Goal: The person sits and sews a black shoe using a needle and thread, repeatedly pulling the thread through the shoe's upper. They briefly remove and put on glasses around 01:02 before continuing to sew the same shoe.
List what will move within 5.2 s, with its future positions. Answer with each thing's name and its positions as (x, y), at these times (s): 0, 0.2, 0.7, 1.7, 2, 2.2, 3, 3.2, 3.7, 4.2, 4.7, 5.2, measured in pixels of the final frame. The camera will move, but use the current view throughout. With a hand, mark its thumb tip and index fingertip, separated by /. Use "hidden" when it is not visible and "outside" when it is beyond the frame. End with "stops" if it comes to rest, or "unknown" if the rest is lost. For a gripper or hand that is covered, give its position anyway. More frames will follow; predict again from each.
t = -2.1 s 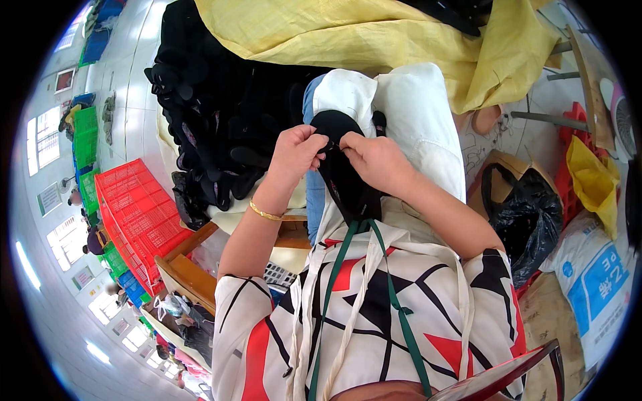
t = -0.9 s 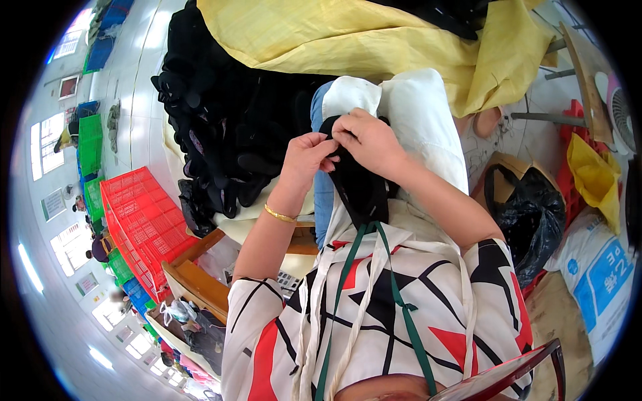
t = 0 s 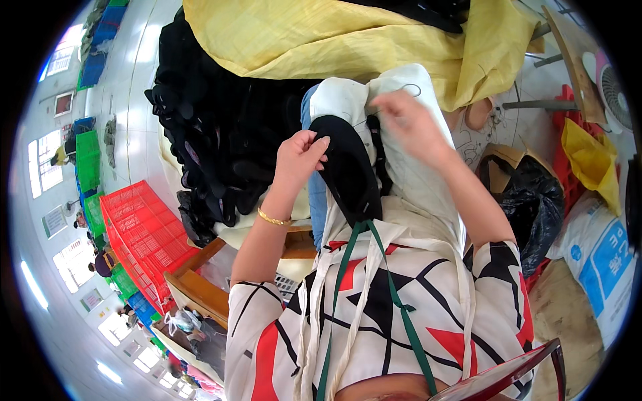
black cloth shoe: (348, 170) (347, 170) (352, 178) (355, 216) (360, 222) (363, 225) (360, 216) (357, 215) (363, 208) (365, 209) (366, 205) (368, 213)
needle with black thread: (386, 96) (377, 101) (336, 105) (394, 145) (397, 171) (397, 196) (382, 170) (377, 179) (458, 176) (472, 179) (507, 229) (451, 318)
left hand: (326, 139)/(321, 143) (324, 145)/(321, 134) (334, 152)/(325, 133) (362, 182)/(371, 168) (374, 186)/(368, 181) (385, 194)/(378, 195) (372, 185)/(367, 184) (370, 179)/(368, 180) (364, 179)/(364, 182) (380, 182)/(357, 186) (377, 176)/(367, 160) (394, 196)/(379, 192)
right hand: (386, 113)/(379, 100) (362, 131)/(353, 124) (337, 97)/(332, 115) (390, 168)/(388, 172) (392, 197)/(394, 194) (397, 216)/(400, 213) (391, 184)/(393, 182) (386, 184)/(385, 181) (476, 165)/(475, 167) (500, 175)/(498, 177) (558, 252)/(554, 249) (473, 354)/(467, 352)

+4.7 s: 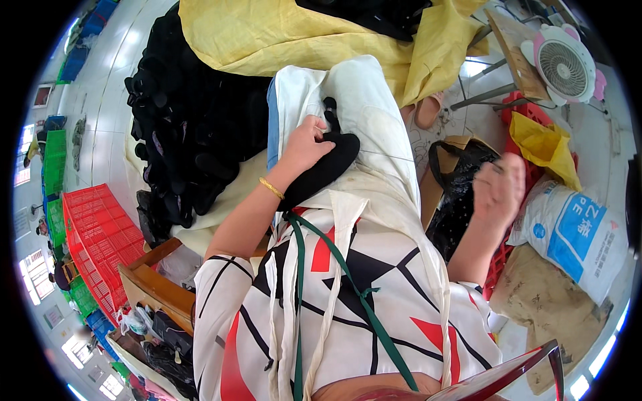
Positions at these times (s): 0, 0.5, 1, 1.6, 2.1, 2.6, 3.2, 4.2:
black cloth shoe: (321, 172) (323, 176) (318, 179) (318, 175) (321, 173) (325, 171) (324, 170) (309, 158)
needle with black thread: (456, 168) (421, 244) (335, 144) (338, 135) (414, 138) (429, 131) (404, 108) (365, 120)
left hand: (331, 144)/(322, 131) (347, 156)/(333, 157) (332, 152)/(329, 153) (331, 147)/(330, 147) (329, 148)/(328, 152) (336, 146)/(329, 148) (334, 141)/(330, 141) (326, 126)/(323, 130)
right hand: (510, 168)/(504, 166) (456, 270)/(449, 273) (351, 149)/(350, 147) (346, 131)/(347, 132) (437, 128)/(437, 131) (448, 118)/(446, 120) (423, 96)/(421, 96) (337, 182)/(334, 178)

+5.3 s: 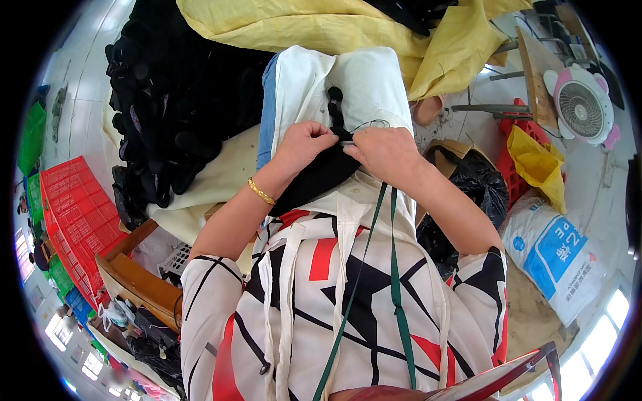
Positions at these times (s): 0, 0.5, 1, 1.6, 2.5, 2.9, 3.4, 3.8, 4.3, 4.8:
black cloth shoe: (318, 175) (318, 176) (332, 179) (331, 167) (314, 156) (335, 130) hidden hidden hidden hidden
needle with black thread: (375, 124) (375, 124) (372, 138) (465, 155) (406, 141) (396, 100) (379, 44) (406, 96) (395, 86) (347, 90)
small metal thread snips: (347, 143) (343, 148) (353, 176) stops
small black fabric bow: hidden hidden hidden hidden hidden hidden (340, 103) (343, 110) (345, 125) (332, 135)
left hand: (335, 137)/(334, 140) (335, 137)/(335, 139) (344, 163)/(339, 159) (337, 174)/(328, 165) (323, 171)/(317, 164) (313, 147)/(314, 132) (308, 140)/(309, 135) (330, 114)/(332, 110) (325, 132)/(324, 123) (332, 149)/(334, 140)
right hand: (350, 152)/(366, 150) (346, 158)/(360, 155) (373, 169)/(378, 167) (505, 163)/(504, 169) (347, 141)/(349, 152) (374, 116)/(365, 130) (388, 44)/(378, 54) (442, 111)/(436, 121) (359, 131)/(362, 110) (346, 130)/(342, 133)

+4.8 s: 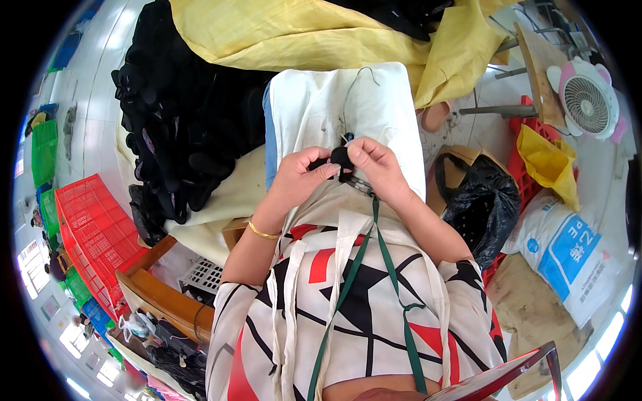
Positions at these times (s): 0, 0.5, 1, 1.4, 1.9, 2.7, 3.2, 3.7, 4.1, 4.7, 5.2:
needle with black thread: (347, 110) (389, 98) (363, 163) (361, 167) (361, 166) (357, 171) (353, 143) (353, 134) hidden hidden hidden
small black fabric bow: (334, 158) (323, 170) (342, 202) (342, 206) (341, 210) (346, 216) (335, 200) (321, 200) (325, 182) (352, 141) (349, 143)
left hand: (336, 170)/(338, 161) (324, 176)/(322, 167) (330, 198)/(331, 190) (328, 203)/(331, 197) (329, 206)/(332, 199) (339, 218)/(337, 207) (336, 205)/(334, 197) (331, 196)/(332, 187) (322, 184)/(319, 182) (240, 131)/(241, 129) (207, 130)/(209, 134)
right hand: (348, 151)/(345, 154) (410, 130)/(412, 114) (362, 194)/(353, 191) (360, 201)/(350, 195) (358, 202)/(349, 199) (354, 210)/(346, 206) (352, 185)/(349, 175) (340, 201)/(341, 203) (520, 119)/(518, 125) (353, 143)/(351, 138) (351, 140)/(352, 138)

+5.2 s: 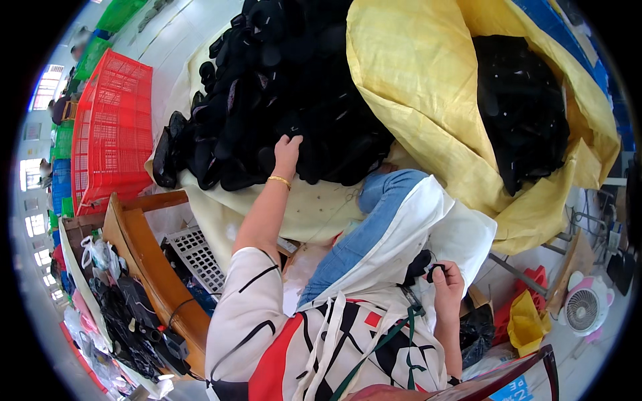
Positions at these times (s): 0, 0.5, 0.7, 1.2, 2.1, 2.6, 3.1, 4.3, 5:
black cloth shoe: (292, 128) (415, 256) (410, 263) (390, 267) (392, 264) (393, 268) (394, 265) (410, 256) (430, 258)
needle with black thread: hidden (453, 268) (435, 269) (402, 272) (404, 274) (404, 273) (404, 272) (469, 269) (462, 286)
small black fabric bow: (435, 272) (443, 305) (460, 290) (389, 286) hidden hidden hidden hidden (413, 263)
left hand: (301, 136)/(299, 141) (398, 228)/(415, 230) (430, 290)/(426, 288) (404, 269)/(407, 261) (401, 265)/(404, 256) (402, 270)/(405, 261) (401, 266)/(405, 259) (419, 282)/(408, 271) (421, 272)/(415, 265)
right hand: (436, 268)/(435, 265) (433, 307)/(445, 295) (457, 293)/(466, 288) (399, 286)/(400, 277) (408, 280)/(405, 274) (408, 280)/(403, 279) (408, 279)/(407, 273) (470, 270)/(461, 273) (493, 298)/(490, 301)

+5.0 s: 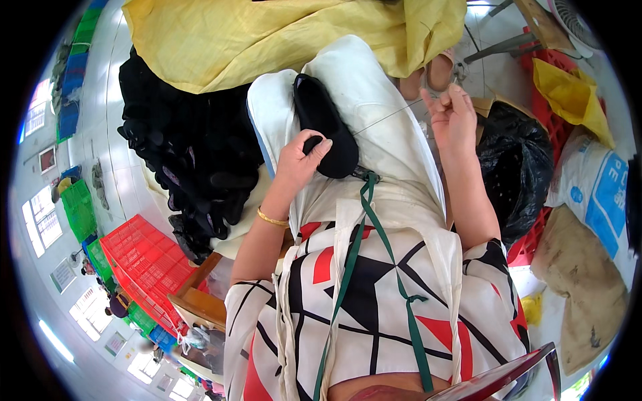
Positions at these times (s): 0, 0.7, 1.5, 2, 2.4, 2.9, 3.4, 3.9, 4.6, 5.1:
needle with black thread: (401, 110) (381, 119) (361, 135) (372, 132) (375, 131) (375, 127) (339, 145) (374, 140) (344, 141) (344, 148)
small black fabric bow: (313, 144) (322, 153) (327, 153) (340, 149) (346, 145) (345, 145) (334, 160) (347, 170) (343, 169) (343, 167)
left hand: (328, 143)/(324, 143) (318, 144)/(323, 143) (319, 143)/(326, 144) (329, 148)/(331, 146) (336, 150)/(336, 148) (341, 152)/(341, 149) (342, 161)/(337, 152) (340, 173)/(340, 163) stops
right hand: (454, 86)/(454, 92) (379, 132)/(374, 130) (348, 155)/(343, 152) (349, 157)/(347, 156) (347, 154)/(345, 155) (345, 157)/(340, 142) (344, 152)/(343, 150) (402, 94)/(394, 102) (356, 142)/(352, 140) (355, 150)/(350, 148)

